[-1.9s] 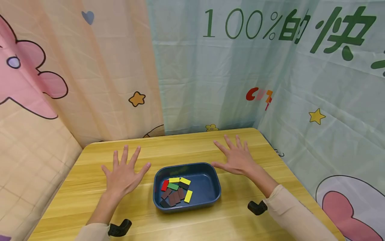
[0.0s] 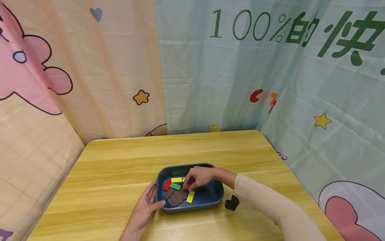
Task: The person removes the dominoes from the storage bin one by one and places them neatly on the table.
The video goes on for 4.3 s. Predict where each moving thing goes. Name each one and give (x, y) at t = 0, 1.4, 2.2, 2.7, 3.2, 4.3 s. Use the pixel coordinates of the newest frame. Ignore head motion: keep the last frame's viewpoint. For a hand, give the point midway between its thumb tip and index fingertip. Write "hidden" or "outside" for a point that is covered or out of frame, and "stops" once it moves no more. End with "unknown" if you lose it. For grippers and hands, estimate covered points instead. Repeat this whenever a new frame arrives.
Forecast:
yellow domino: (191, 197) (190, 188) (208, 166) (222, 160) (227, 166) (225, 170)
right hand: (185, 192) (191, 189) (209, 169) (223, 162) (227, 168) (227, 169)

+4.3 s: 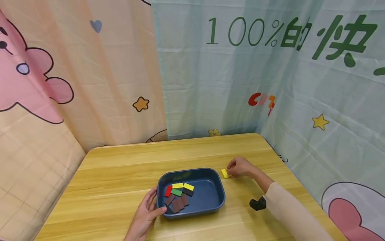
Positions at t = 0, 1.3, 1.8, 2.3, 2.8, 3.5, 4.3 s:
yellow domino: (189, 187) (189, 187) (189, 187) (189, 187) (187, 186) (188, 186) (200, 181)
right hand: (227, 173) (203, 172) (196, 178) (191, 186) (187, 188) (188, 190) (201, 182)

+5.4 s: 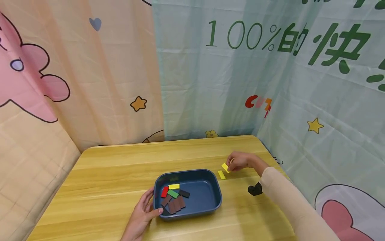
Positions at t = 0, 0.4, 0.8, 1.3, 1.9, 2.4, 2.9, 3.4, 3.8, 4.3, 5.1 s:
right hand: (228, 170) (230, 176) (230, 177) (232, 173) (221, 169) (211, 170) (197, 175) (186, 186) (184, 191) (183, 193) (181, 194)

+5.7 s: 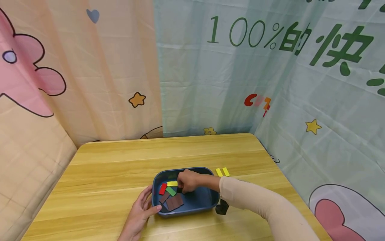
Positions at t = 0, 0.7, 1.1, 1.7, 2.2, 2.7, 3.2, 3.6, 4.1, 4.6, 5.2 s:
black domino: (180, 189) (184, 184) (188, 181) (200, 175) (212, 167) (228, 162) (233, 164) (234, 170) stops
right hand: (181, 193) (184, 188) (190, 184) (200, 178) (214, 169) (228, 164) (233, 168) (233, 172) (235, 173) (234, 173) (230, 167)

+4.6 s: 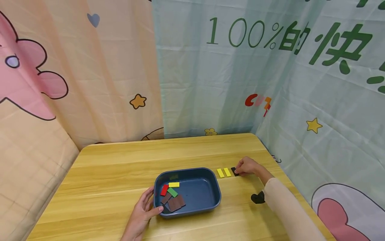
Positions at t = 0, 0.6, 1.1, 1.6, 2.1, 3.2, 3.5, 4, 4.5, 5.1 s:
right hand: (235, 172) (231, 167) (221, 165) (211, 167) (197, 172) (177, 192) (177, 197) (179, 200) (179, 200) (179, 193)

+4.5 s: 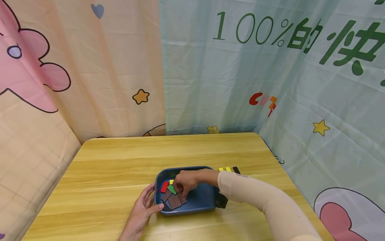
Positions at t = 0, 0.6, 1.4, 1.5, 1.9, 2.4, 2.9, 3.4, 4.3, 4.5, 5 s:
brown domino: (182, 197) (185, 193) (196, 179) (199, 178) (211, 170) (226, 161) (241, 163) (246, 171) stops
right hand: (180, 198) (180, 191) (193, 178) (195, 176) (207, 168) (223, 159) (238, 161) (243, 169) (242, 168) (243, 167) (236, 163)

